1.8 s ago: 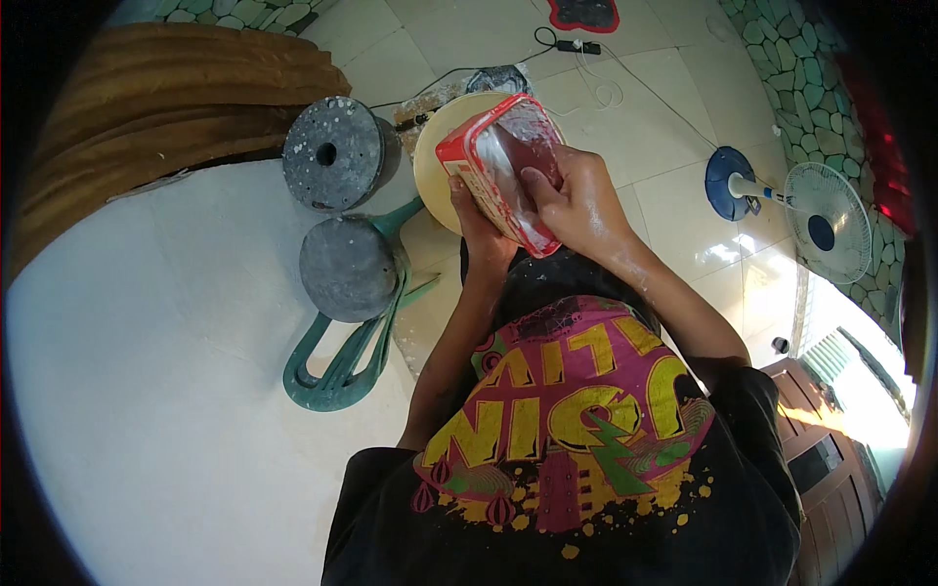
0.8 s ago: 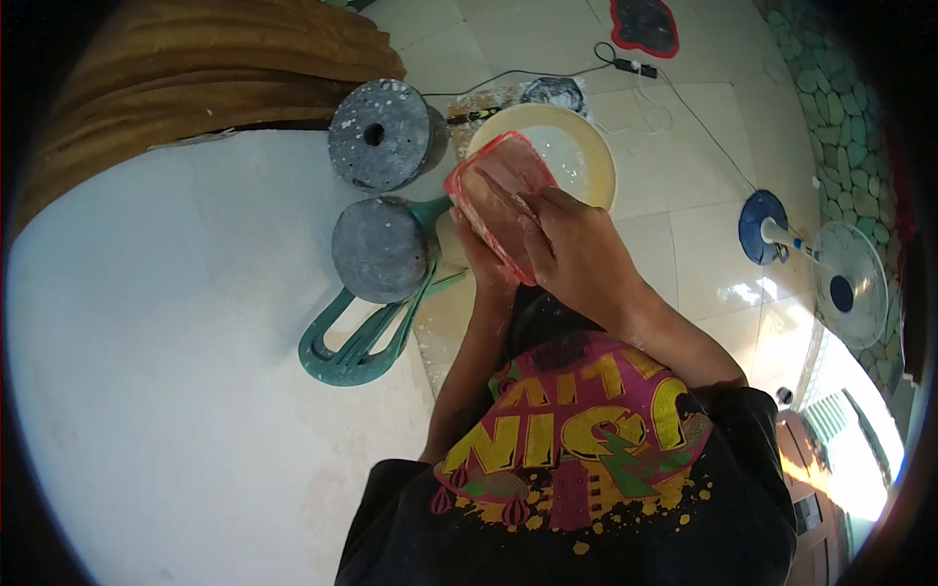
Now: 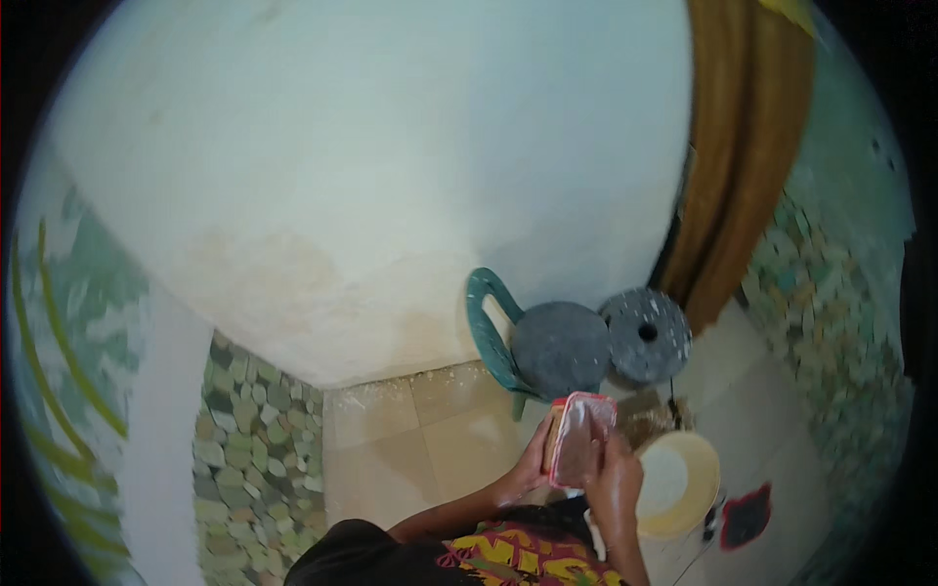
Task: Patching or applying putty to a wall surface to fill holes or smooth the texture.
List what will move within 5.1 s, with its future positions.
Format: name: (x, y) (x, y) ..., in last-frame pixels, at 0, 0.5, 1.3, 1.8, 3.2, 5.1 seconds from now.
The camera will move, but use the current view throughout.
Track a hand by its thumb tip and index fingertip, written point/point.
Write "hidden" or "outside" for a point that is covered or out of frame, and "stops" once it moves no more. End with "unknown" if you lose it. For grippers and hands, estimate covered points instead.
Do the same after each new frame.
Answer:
red plastic putty tub: (579, 437) (436, 437) (326, 433) (307, 369) (406, 309) (450, 287)
flat red putty scraper: (592, 435) (417, 438) (303, 420) (294, 359) (416, 313) (459, 292)
green plastic chair with round grey seat: (536, 346) (536, 346) (536, 346) (536, 346) (534, 347) (531, 425)
left hand: (548, 417)/(576, 416) (403, 435)/(426, 423) (301, 441)/(317, 420) (285, 372)/(309, 359) (402, 291)/(422, 299) (449, 272)/(464, 279)
right hand: (591, 445)/(597, 430) (419, 444)/(419, 434) (312, 426)/(303, 413) (295, 368)/(294, 357) (510, 372)/(511, 364) (617, 514)/(620, 517)

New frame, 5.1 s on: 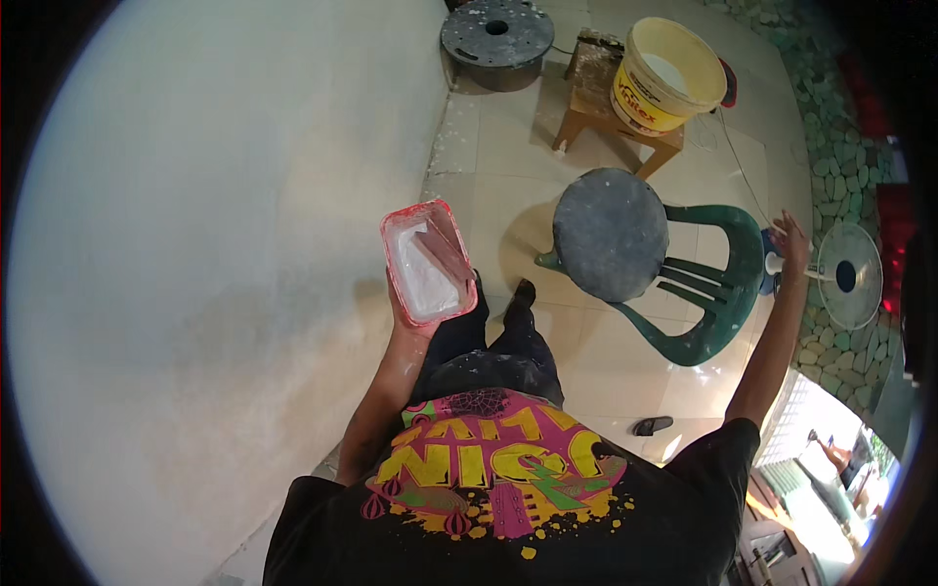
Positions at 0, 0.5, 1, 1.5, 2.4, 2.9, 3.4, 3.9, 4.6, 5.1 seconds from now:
red plastic putty tub: (428, 264) (412, 265) (384, 271) (359, 269) (356, 261) (361, 261) (360, 269) (358, 273) (321, 294) (323, 310)
flat red putty scraper: (446, 249) (419, 246) (349, 277) (327, 274) (320, 248) (325, 263) (338, 260) (330, 258) (309, 262) (293, 268)
left hand: (395, 255)/(422, 230) (367, 272)/(394, 237) (344, 289)/(365, 254) (321, 290)/(345, 250) (321, 280)/(337, 244) (322, 281)/(343, 245) (323, 288)/(340, 255) (322, 288)/(341, 256) (295, 316)/(305, 276) (304, 337)/(305, 306)
right hand: (783, 222)/(777, 219) (496, 210)/(483, 196) (359, 283)/(357, 265) (335, 282)/(348, 276) (328, 267)/(336, 262) (334, 272)/(340, 264) (336, 268)/(349, 266) (334, 274)/(338, 265) (311, 258)/(318, 261) (296, 264)/(293, 255)

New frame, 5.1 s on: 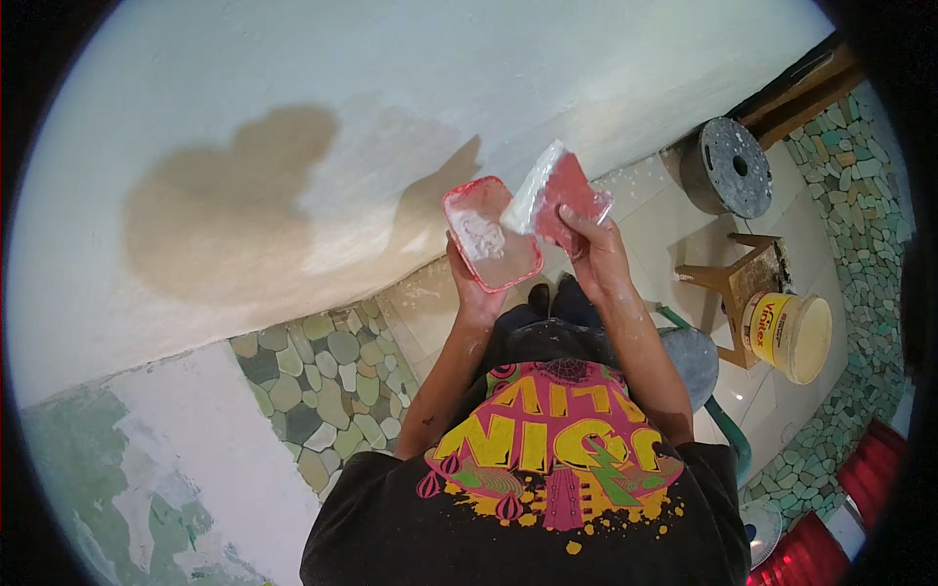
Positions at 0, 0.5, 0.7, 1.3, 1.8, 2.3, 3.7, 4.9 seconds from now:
red plastic putty tub: (491, 234) (433, 278) (424, 288) (415, 282) (404, 284) (396, 283) (402, 271) (397, 274)
flat red putty scraper: (554, 198) (485, 147) (517, 153) (546, 99) (477, 128) (542, 112) (432, 134) (490, 112)
left hand: (448, 236)/(473, 211) (401, 289)/(419, 263) (393, 300)/(411, 274) (375, 276)/(404, 257) (372, 256)/(412, 252) (361, 259)/(402, 252) (367, 247)/(407, 238) (364, 249)/(404, 241)
right hand: (568, 203)/(563, 187) (498, 168)/(482, 144) (523, 173)/(516, 144) (536, 136)/(533, 99) (476, 155)/(470, 123) (519, 148)/(525, 114) (432, 159)/(425, 127) (482, 128)/(481, 102)

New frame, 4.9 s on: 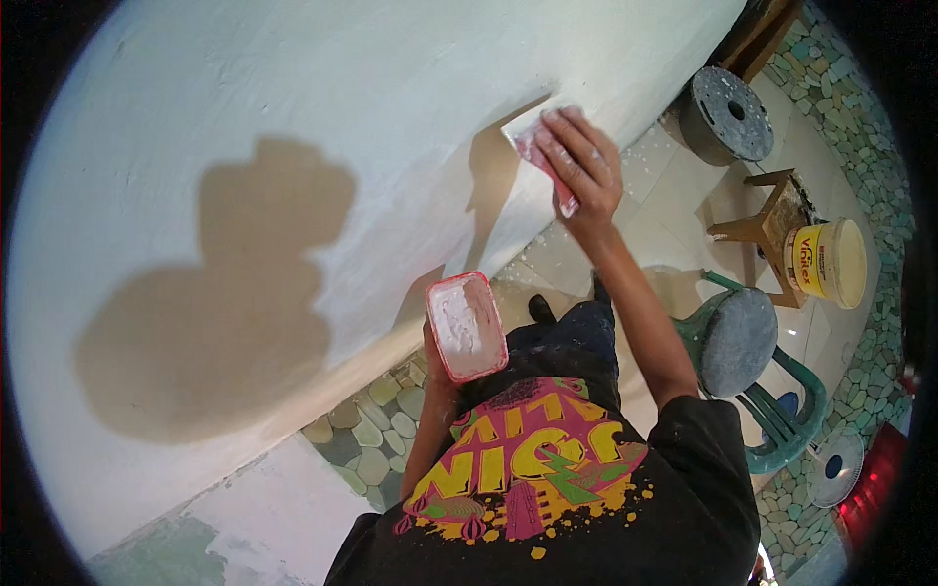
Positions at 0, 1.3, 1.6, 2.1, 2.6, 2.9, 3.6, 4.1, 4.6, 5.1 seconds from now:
red plastic putty tub: (466, 327) (488, 318) (484, 315) (478, 310) (467, 324) (462, 327) (460, 336) (457, 338) (454, 345) (443, 352)
flat red putty scraper: (539, 145) (529, 154) (593, 99) (557, 115) (510, 184) (522, 214) (528, 204) (492, 221) (547, 202) (488, 230)
left hand: (425, 311)/(462, 291) (447, 300)/(482, 282) (444, 296)/(480, 279) (437, 290)/(475, 274) (428, 301)/(466, 287) (422, 308)/(462, 293) (422, 310)/(461, 296) (427, 316)/(455, 300) (423, 325)/(450, 308) (412, 331)/(440, 314)
right hand: (533, 162)/(530, 137) (539, 177)/(519, 158) (588, 133)/(586, 101) (559, 139)/(550, 108) (507, 210)/(498, 193) (527, 228)/(514, 210) (517, 214)/(511, 185) (495, 244)/(480, 227) (541, 220)/(536, 195) (495, 250)/(486, 222)

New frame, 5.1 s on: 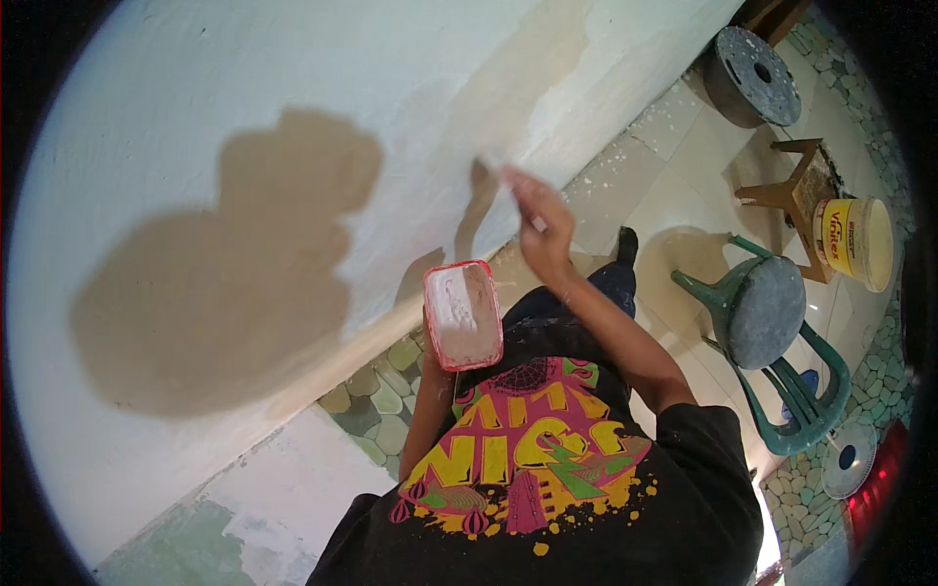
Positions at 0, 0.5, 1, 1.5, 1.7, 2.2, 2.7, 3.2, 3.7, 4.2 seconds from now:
red plastic putty tub: (463, 315) (456, 315) (458, 312) (459, 320) (452, 320) (449, 320) (449, 326) (458, 337) (438, 348) (440, 349)
flat red putty scraper: (509, 182) (511, 192) (566, 178) (425, 245) (566, 93) (531, 137) (455, 203) (535, 181) (487, 199) (433, 226)
left hand: (429, 293)/(459, 274) (430, 294)/(452, 276) (423, 292)/(451, 274) (424, 294)/(453, 276) (421, 300)/(448, 282) (422, 302)/(452, 287) (430, 308)/(459, 293) (434, 315)/(471, 301) (423, 323)/(462, 318) (425, 324)/(459, 315)
right hand: (516, 204)/(506, 173) (495, 205)/(490, 184) (559, 172)/(555, 167) (450, 267)/(428, 233) (538, 145)/(530, 115) (514, 190)/(504, 151) (476, 233)/(455, 215) (525, 205)/(519, 176) (487, 229)/(472, 202) (445, 265)/(426, 245)

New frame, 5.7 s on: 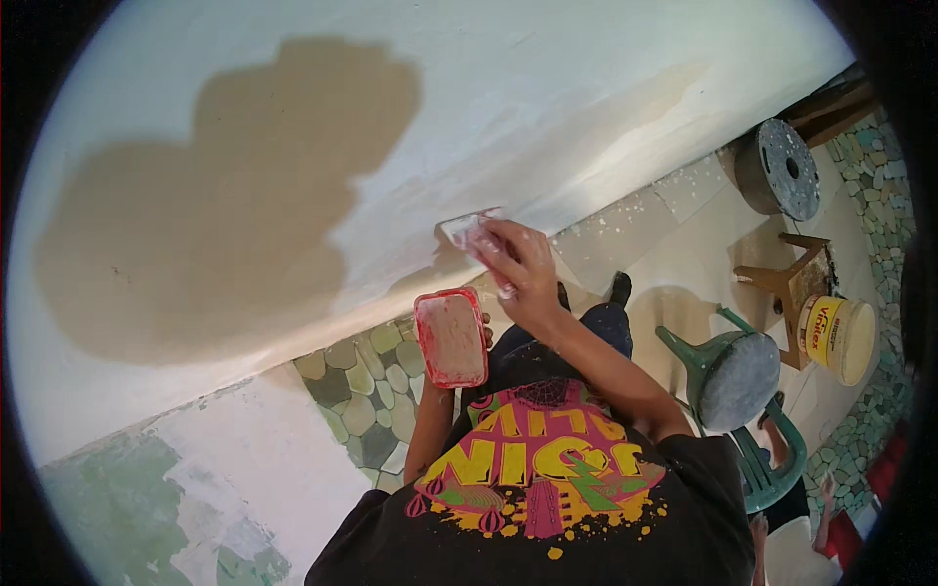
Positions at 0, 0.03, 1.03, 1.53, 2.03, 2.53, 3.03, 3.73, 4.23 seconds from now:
red plastic putty tub: (450, 337) (452, 337) (441, 351) (441, 352) (444, 359) (438, 355) (451, 352) (495, 340) (524, 327)
flat red putty scraper: (472, 236) (480, 235) (452, 260) (464, 250) (506, 245) (430, 268) (423, 264) (598, 180) (602, 162)
left hand: (433, 313)/(472, 305) (434, 313)/(473, 306) (424, 328)/(466, 319) (421, 329)/(462, 319) (421, 339)/(465, 326) (417, 335)/(453, 317) (432, 330)/(468, 315) (471, 324)/(527, 312) (497, 320)/(542, 302)
right hand: (497, 258)/(476, 235) (498, 262)/(480, 241) (480, 283)/(458, 250) (466, 289)/(451, 262) (515, 269)/(493, 243) (456, 289)/(429, 260) (446, 302)/(422, 281) (600, 200)/(588, 180) (601, 186)/(592, 164)

